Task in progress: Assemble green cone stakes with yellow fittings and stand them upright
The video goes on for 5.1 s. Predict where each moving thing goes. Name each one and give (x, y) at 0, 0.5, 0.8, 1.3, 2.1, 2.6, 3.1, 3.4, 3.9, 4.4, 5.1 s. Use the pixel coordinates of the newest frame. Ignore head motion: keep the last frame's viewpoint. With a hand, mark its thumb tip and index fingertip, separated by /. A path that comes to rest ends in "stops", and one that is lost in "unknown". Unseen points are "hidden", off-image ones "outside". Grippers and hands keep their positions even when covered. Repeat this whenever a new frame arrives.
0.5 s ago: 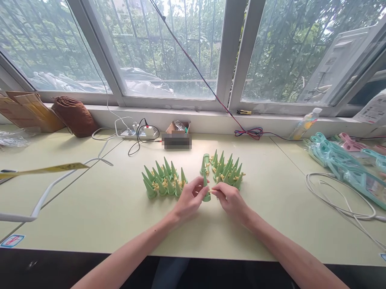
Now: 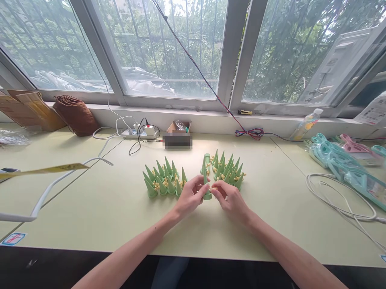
green plastic cone stake: (206, 187) (208, 190) (211, 190) (208, 186) (211, 191) (207, 187) (213, 194) (209, 189) (208, 189) (207, 187) (209, 189)
left hand: (211, 184)/(211, 184) (212, 188)/(213, 185) (215, 191)/(217, 187) (210, 183)/(213, 182) (212, 193)/(215, 192) (210, 184)/(213, 184) (212, 198)/(215, 202) (211, 186)/(212, 186) (212, 190)/(212, 190) (209, 183)/(211, 184) (212, 187)/(215, 185)
right hand: (214, 190)/(213, 193) (215, 190)/(219, 198) (216, 187)/(223, 198) (217, 189)/(211, 188) (215, 186)/(220, 200) (215, 191)/(218, 196) (216, 187)/(225, 201) (215, 186)/(219, 196) (214, 187)/(219, 200) (213, 189)/(214, 193) (214, 190)/(223, 201)

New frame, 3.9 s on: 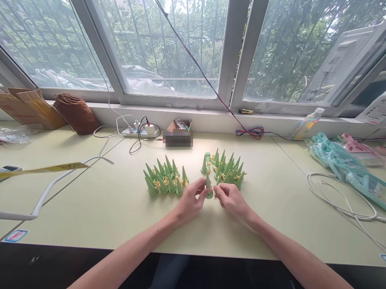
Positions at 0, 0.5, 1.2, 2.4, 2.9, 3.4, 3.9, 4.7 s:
green plastic cone stake: (209, 188) (207, 186) (209, 188) (207, 193) (203, 199) stops
small yellow fitting: (213, 190) (212, 187) (213, 188) (210, 200) stops
left hand: (212, 189)/(212, 189) (209, 182)/(211, 183) (212, 186)/(215, 184) (210, 188)/(209, 178) (204, 189)/(206, 186) (207, 172)/(208, 176) (203, 174)/(208, 174) (208, 177)/(213, 177)
right hand: (214, 186)/(219, 199) (213, 188)/(214, 192) (214, 188)/(223, 200) (214, 190)/(226, 198) (214, 187)/(226, 196) (214, 187)/(225, 195) (213, 187)/(223, 197) (216, 184)/(219, 191)

